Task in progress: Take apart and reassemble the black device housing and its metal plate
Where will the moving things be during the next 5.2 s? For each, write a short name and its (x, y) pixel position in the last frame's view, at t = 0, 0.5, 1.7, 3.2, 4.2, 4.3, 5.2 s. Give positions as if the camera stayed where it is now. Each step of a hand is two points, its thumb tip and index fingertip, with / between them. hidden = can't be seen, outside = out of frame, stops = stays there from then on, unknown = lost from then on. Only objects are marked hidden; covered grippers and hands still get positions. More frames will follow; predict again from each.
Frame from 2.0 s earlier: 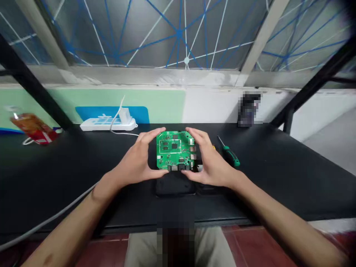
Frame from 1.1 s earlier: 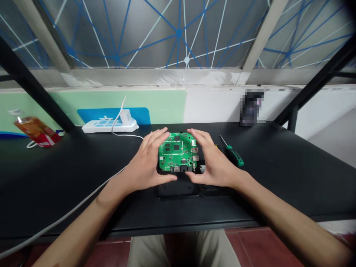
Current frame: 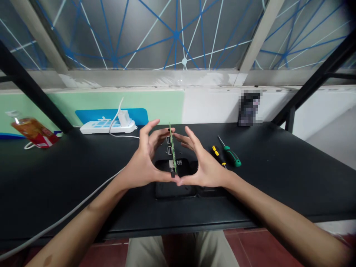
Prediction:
left hand: (183, 181)/(162, 120) (178, 177)/(162, 122) (169, 171)/(169, 130) (175, 171)/(180, 138) (178, 181)/(164, 126) (175, 180)/(163, 124) (168, 172)/(172, 133)
right hand: (178, 188)/(186, 126) (179, 181)/(187, 126) (185, 172)/(192, 123) (179, 177)/(187, 131) (180, 183)/(186, 128) (180, 179)/(187, 127) (184, 174)/(185, 129)

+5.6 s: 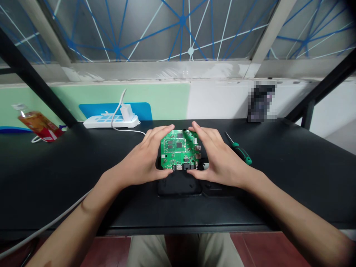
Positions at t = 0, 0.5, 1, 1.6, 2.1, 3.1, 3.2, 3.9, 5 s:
green circuit board: (180, 150) (177, 155) (176, 156) (177, 162) (175, 168) (174, 167) (175, 167) (174, 171) (170, 174)
black housing tray: (180, 182) (180, 182) (180, 182) (180, 182) (175, 183) (175, 182) (175, 182) (173, 178) (169, 179)
left hand: (171, 168)/(177, 126) (168, 178)/(167, 122) (168, 180)/(171, 124) (167, 207)/(170, 141) (166, 196)/(169, 141) (164, 193)/(169, 152) (165, 193)/(169, 153) (166, 198)/(169, 161) (171, 201)/(171, 159)
right hand: (189, 170)/(192, 121) (201, 161)/(192, 124) (198, 164)/(191, 124) (200, 169)/(192, 126) (195, 172)/(186, 131) (196, 175)/(185, 135) (195, 175)/(184, 137) (192, 174)/(181, 144) (189, 176)/(180, 144)

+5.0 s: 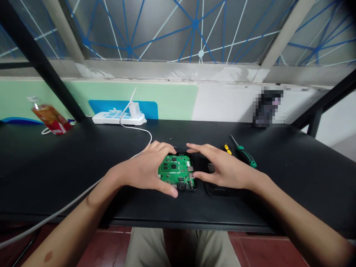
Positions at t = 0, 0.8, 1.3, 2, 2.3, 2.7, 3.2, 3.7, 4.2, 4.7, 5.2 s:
green circuit board: (177, 171) (159, 169) (156, 177) (156, 177) (156, 177) (156, 177) (163, 170) (175, 182) stops
black housing tray: (177, 177) (160, 173) (157, 186) (157, 186) (157, 186) (157, 186) (165, 180) (178, 188) stops
black housing cover with metal plate and label: (221, 180) (222, 175) (217, 173) (185, 151) (185, 151) (186, 152) (199, 147) (197, 150) (194, 153) stops
left hand: (177, 198)/(177, 158) (156, 192)/(165, 142) (168, 173)/(166, 140) (179, 182)/(181, 129) (176, 174)/(179, 129) (176, 176)/(179, 130) (161, 194)/(171, 138) (181, 179)/(172, 121) (180, 175)/(184, 129) (186, 173)/(195, 133) (196, 191)/(181, 119)
right hand: (195, 175)/(186, 144) (232, 189)/(221, 151) (226, 193)/(215, 149) (190, 174)/(190, 126) (191, 178)/(195, 127) (193, 179)/(198, 126) (202, 170)/(212, 118) (200, 176)/(209, 121) (197, 179)/(201, 131) (191, 185)/(205, 130) (190, 198)/(200, 125)

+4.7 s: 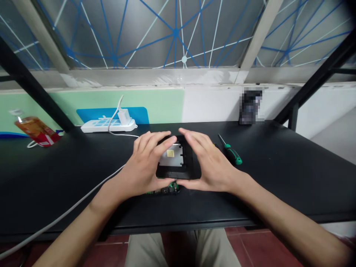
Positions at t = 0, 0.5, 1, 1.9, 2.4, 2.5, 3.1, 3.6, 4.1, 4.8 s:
black housing cover with metal plate and label: (174, 157) (171, 158) (171, 157) (173, 159) (161, 172) (161, 174) (165, 172) (167, 173) (166, 175) (171, 171)
left hand: (175, 176)/(177, 138) (182, 192)/(162, 125) (176, 185)/(154, 120) (166, 185)/(166, 133) (149, 195)/(158, 143) (148, 196)/(159, 147) (155, 197)/(161, 148) (156, 197)/(164, 151) (154, 199)/(162, 154) (164, 194)/(166, 154)
right hand: (179, 187)/(185, 134) (179, 200)/(183, 128) (180, 188)/(186, 126) (184, 185)/(187, 126) (171, 199)/(171, 139) (171, 201)/(169, 141) (175, 198)/(174, 142) (176, 203)/(172, 145) (172, 204)/(172, 147) (184, 195)/(179, 145)

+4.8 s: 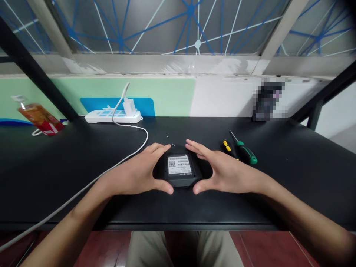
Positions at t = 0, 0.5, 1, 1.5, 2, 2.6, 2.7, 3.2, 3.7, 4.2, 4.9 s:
yellow and black screwdriver: (230, 150) (230, 150) (230, 150) (233, 156) (229, 149) (192, 136) (190, 136) (190, 138) (209, 132) (220, 136) (219, 137)
small silver screw: (168, 136) (168, 136) (168, 136) (168, 136) (168, 136) (168, 136) (168, 136) (167, 137) (183, 148) (192, 156) (193, 158)
left hand: (172, 191)/(174, 148) (175, 192)/(177, 152) (176, 200)/(178, 153) (176, 200)/(178, 154) (175, 201)/(177, 154) (176, 201)/(177, 153) (177, 200)/(179, 153) (176, 200)/(178, 153) (176, 200)/(179, 153) (176, 200)/(177, 153) (179, 202)/(178, 152)
right hand: (194, 194)/(188, 139) (193, 191)/(187, 139) (216, 137)/(227, 126) (219, 144)/(224, 139) (219, 136)/(220, 130) (198, 138)/(211, 131) (195, 139)/(208, 133) (194, 139)/(206, 133) (221, 121)/(225, 118) (230, 123)/(228, 115) (229, 126)/(228, 115)

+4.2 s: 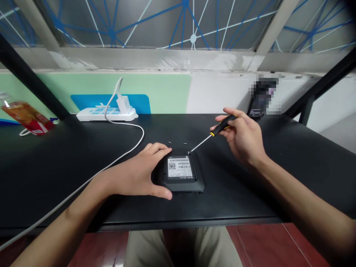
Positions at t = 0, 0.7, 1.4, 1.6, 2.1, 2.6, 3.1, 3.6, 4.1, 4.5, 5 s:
black housing cover with metal plate and label: (181, 171) (181, 171) (181, 171) (181, 171) (181, 170) (178, 163) (178, 163) (178, 163) (178, 163) (181, 166) (181, 166)
yellow and black screwdriver: (216, 131) (215, 131) (229, 124) (220, 127) (215, 128) (219, 133) (218, 138) (215, 139) (212, 140) (204, 129) (191, 130)
small silver screw: (185, 143) (185, 143) (185, 143) (185, 143) (185, 143) (190, 159) (193, 171) (194, 171) hidden hidden hidden
left hand: (172, 197)/(174, 150) (175, 199)/(174, 149) (194, 194)/(190, 154) (189, 193)/(184, 150) (170, 202)/(172, 149) (171, 193)/(169, 147) (171, 192)/(168, 146) (171, 192)/(170, 146) (171, 192)/(170, 146) (172, 194)/(172, 148) (173, 194)/(170, 150)
right hand: (226, 119)/(224, 111) (225, 122)/(224, 110) (234, 114)/(242, 103) (225, 119)/(230, 108) (221, 121)/(224, 111) (227, 120)/(226, 110) (224, 124)/(222, 111) (216, 123)/(218, 112) (207, 125)/(210, 117) (210, 122)/(222, 115) (198, 129)/(211, 121)

